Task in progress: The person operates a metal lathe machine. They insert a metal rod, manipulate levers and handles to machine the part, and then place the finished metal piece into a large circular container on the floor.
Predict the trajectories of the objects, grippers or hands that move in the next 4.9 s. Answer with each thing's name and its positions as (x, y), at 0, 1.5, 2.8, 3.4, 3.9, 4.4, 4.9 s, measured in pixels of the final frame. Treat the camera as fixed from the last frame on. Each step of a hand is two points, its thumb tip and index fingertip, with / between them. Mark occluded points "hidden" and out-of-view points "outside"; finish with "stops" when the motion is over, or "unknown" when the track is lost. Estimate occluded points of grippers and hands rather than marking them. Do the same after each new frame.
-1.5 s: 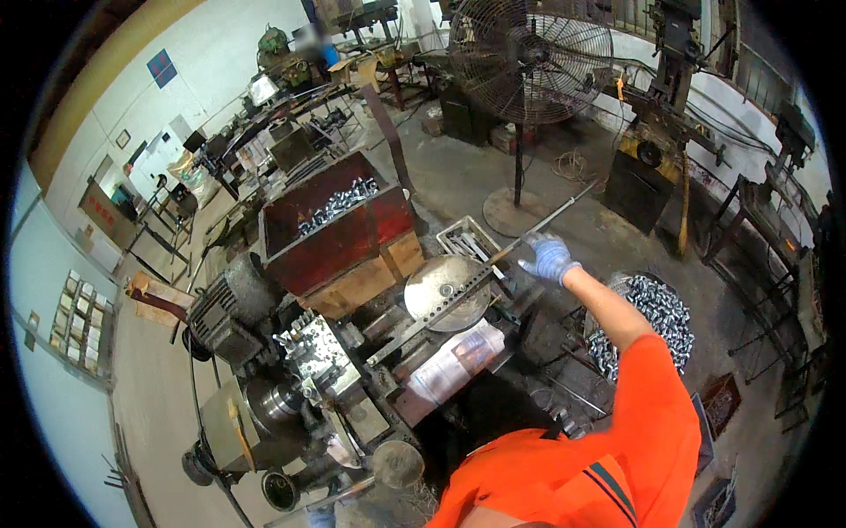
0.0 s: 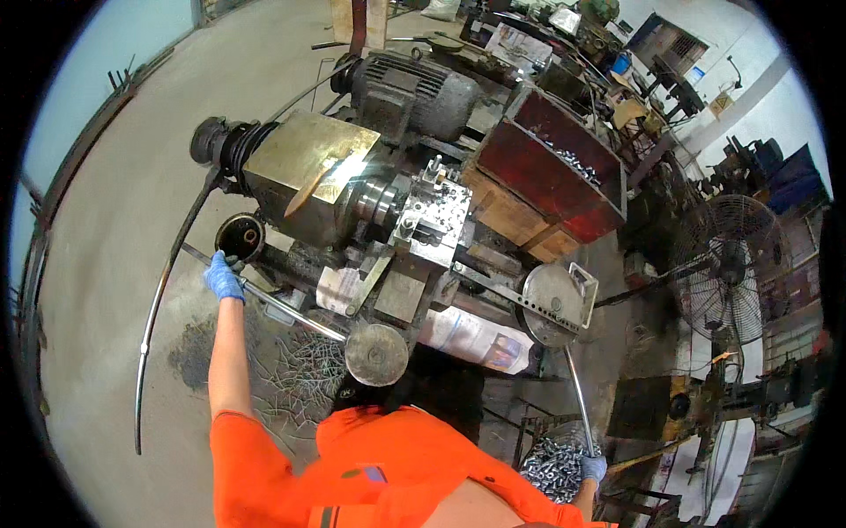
right hand: (586, 455)/(594, 458) (580, 459)/(589, 462) (578, 461)/(585, 462) (577, 465)/(584, 468) stops

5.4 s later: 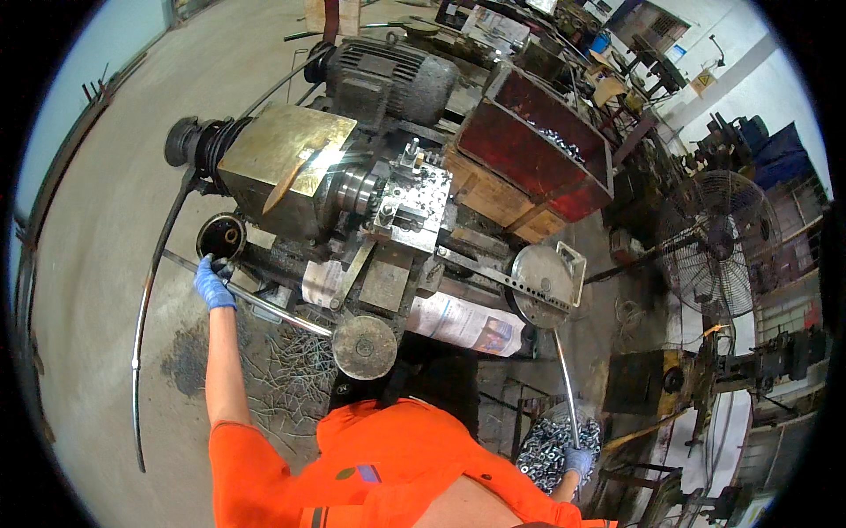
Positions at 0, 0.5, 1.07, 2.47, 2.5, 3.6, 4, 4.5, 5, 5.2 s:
chrome feed lever on a round disc: (568, 387) (567, 389) (567, 388) (607, 324) stops
long steel clamping lever: (145, 297) (145, 297) (145, 297) (145, 297) (145, 297) (145, 297) (166, 291) (172, 303) stops
small shiny metal fitting: hidden hidden (374, 201) (374, 201) (374, 201) (367, 193) (357, 193) (393, 182) hidden hidden
left hand: (208, 254)/(213, 253) (208, 253)/(214, 253) (206, 255)/(212, 254) (272, 295)/(258, 294) (274, 293)/(260, 295) (136, 279)/(132, 272) (165, 309)/(167, 328) (182, 314)/(172, 317) (266, 191)/(243, 163) (284, 192)/(274, 169)
right hand: (569, 448)/(579, 453) (567, 450)/(578, 455) (563, 415)/(575, 417) (541, 362)/(550, 363) (538, 363)/(546, 364) (347, 212)/(370, 202) (340, 211)/(364, 201) (381, 181)/(409, 188) (508, 204)/(528, 178) (477, 311)/(491, 293)

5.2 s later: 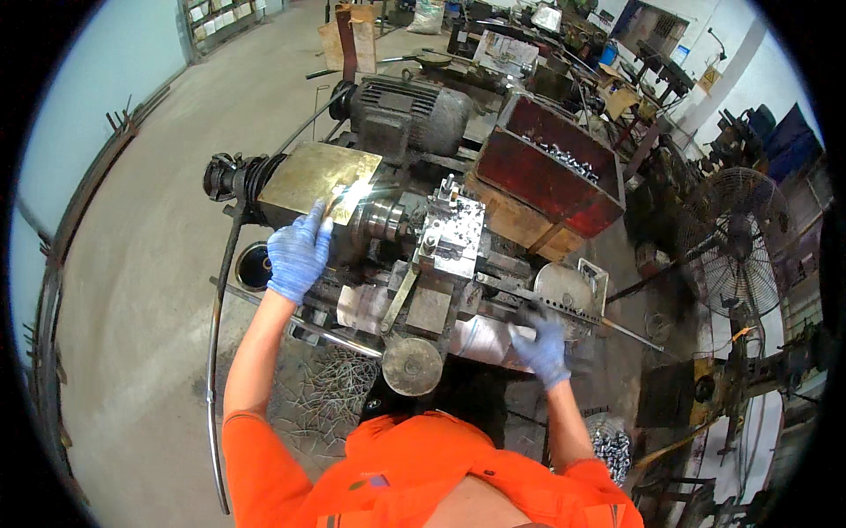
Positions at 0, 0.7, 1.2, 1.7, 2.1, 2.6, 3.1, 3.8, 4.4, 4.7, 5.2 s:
long steel clamping lever: (214, 330) (214, 330) (214, 330) (214, 330) (214, 330) (214, 330) (214, 330) (214, 330) (218, 315) (212, 321) (183, 324)
wooden-handled paintbrush: (330, 206) (385, 256) (332, 181) (326, 197) stops
small shiny metal fitting: hidden hidden hidden hidden (572, 437) (538, 360) (450, 338) (418, 244) (415, 226) (408, 220) (424, 226)
left hand: (330, 225)/(320, 204) (389, 263)/(386, 254) (313, 208)/(305, 193) (244, 233)/(244, 257) (257, 235)/(245, 228) (389, 278)/(389, 261) (464, 329)/(452, 341) (250, 280)/(246, 280) (220, 335)/(213, 347) (219, 351)/(209, 355) (180, 359)/(175, 354)
right hand: (513, 330)/(525, 313) (532, 361)/(540, 351) (588, 389)/(595, 391) (584, 436)/(586, 444) (575, 435)/(578, 441) (552, 375)/(550, 363) (451, 370)/(453, 342) (403, 263)/(424, 248) (393, 245)/(418, 239) stops

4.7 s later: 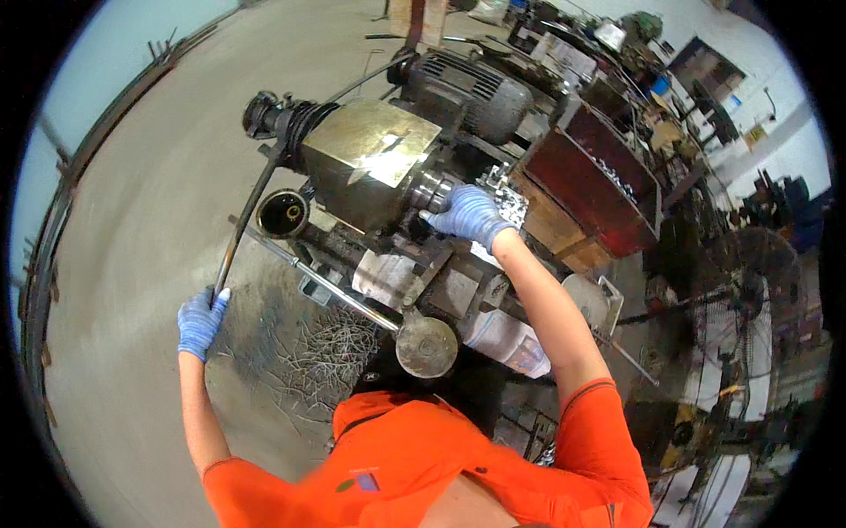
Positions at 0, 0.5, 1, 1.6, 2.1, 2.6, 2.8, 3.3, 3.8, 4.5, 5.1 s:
chrome feed lever on a round disc: (634, 363) (634, 363) (634, 363) (633, 361) (630, 388) (595, 414) stops
chrome cross-slide lever with round hub: (312, 275) (312, 275) (312, 275) (295, 282) (306, 277) stops
long steel clamping lever: (226, 261) (194, 259) (203, 222) (206, 254) stops
small shiny metal fitting: (449, 199) (464, 209) (452, 207) (439, 205) (439, 205) hidden hidden hidden hidden hidden hidden
left hand: (226, 293)/(214, 295) (182, 295)/(177, 288) (203, 239)/(198, 232) (297, 278)/(295, 269) (249, 238)/(251, 239) (265, 225)/(268, 230) stops
right hand: (426, 219)/(451, 214) (430, 217)/(453, 216) (457, 215)/(470, 217) (604, 334)/(612, 334) (624, 388)/(633, 389) (597, 462)/(600, 470) (592, 469)/(597, 473) (588, 470)/(597, 474) stops

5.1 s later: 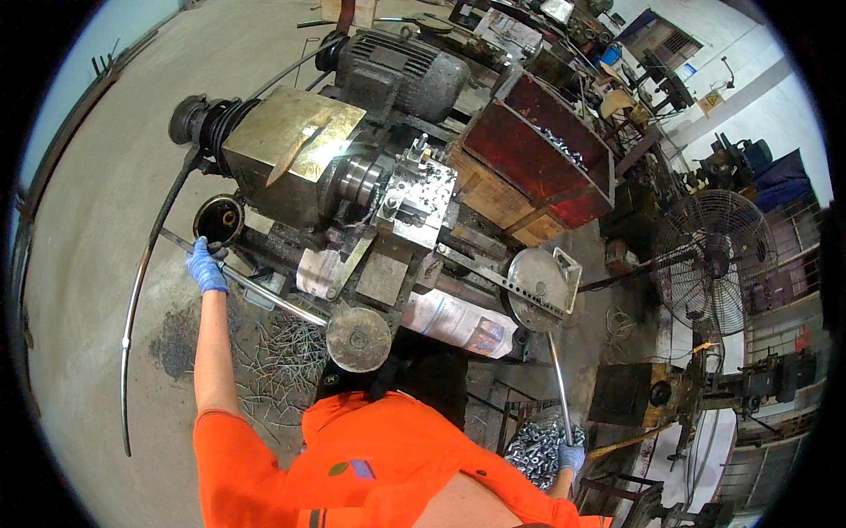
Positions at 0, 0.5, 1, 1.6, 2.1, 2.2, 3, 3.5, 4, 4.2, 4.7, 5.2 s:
chrome feed lever on a round disc: (562, 387) (561, 386) (560, 389) (559, 389) (558, 389) (557, 389) (557, 390) (555, 391) (555, 390) (558, 395) (595, 329) (604, 352)
left hand: (203, 237)/(206, 239) (201, 237)/(205, 239) (203, 236)/(206, 239) (201, 237)/(205, 239) (201, 236)/(205, 239) (201, 236)/(204, 239) (200, 237)/(204, 238) (199, 237)/(205, 239) (198, 238)/(204, 240) (199, 236)/(204, 238) (204, 240)/(212, 243) (254, 279)/(248, 277)
right hand: (564, 445)/(572, 446) (562, 446)/(573, 444) (560, 448)/(571, 451) (559, 446)/(569, 450) (558, 450)/(564, 454) (557, 449)/(564, 454) (553, 452)/(561, 457) (554, 452)/(561, 457) (551, 422)/(562, 425) (552, 397)/(563, 396) (589, 332)/(602, 326) (555, 360)/(570, 360)

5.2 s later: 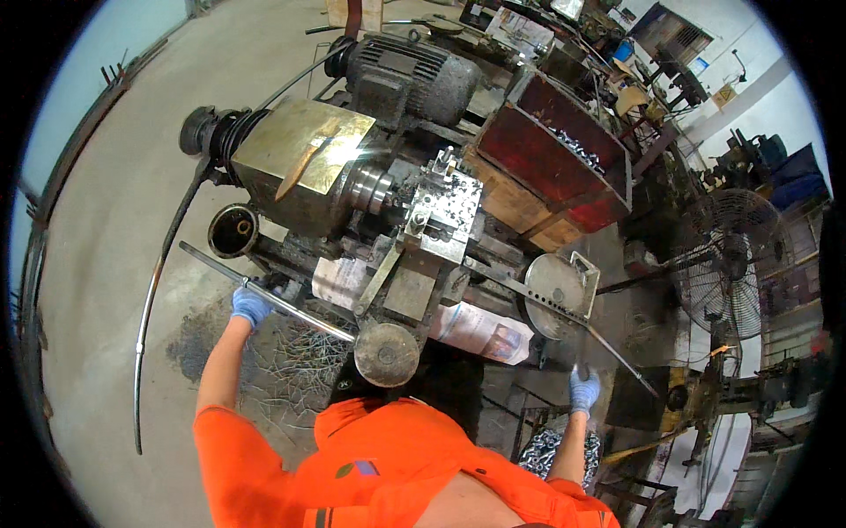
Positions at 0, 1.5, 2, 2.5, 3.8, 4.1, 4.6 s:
long steel clamping lever: (152, 288) (178, 297) (180, 261) (186, 251) (192, 226) stops
small shiny metal fitting: (397, 199) (390, 192) (381, 192) (523, 143) hidden hidden hidden
left hand: (269, 290)/(262, 288) (179, 314)/(175, 331) (191, 278)/(180, 286) (192, 275)/(186, 284) (179, 267)/(180, 274) stops
right hand: (574, 365)/(588, 365) (363, 210)/(396, 203) (361, 210)/(389, 202) (507, 150)/(525, 148) (556, 422)/(559, 431) (551, 416)/(556, 421) (555, 413)/(558, 418)

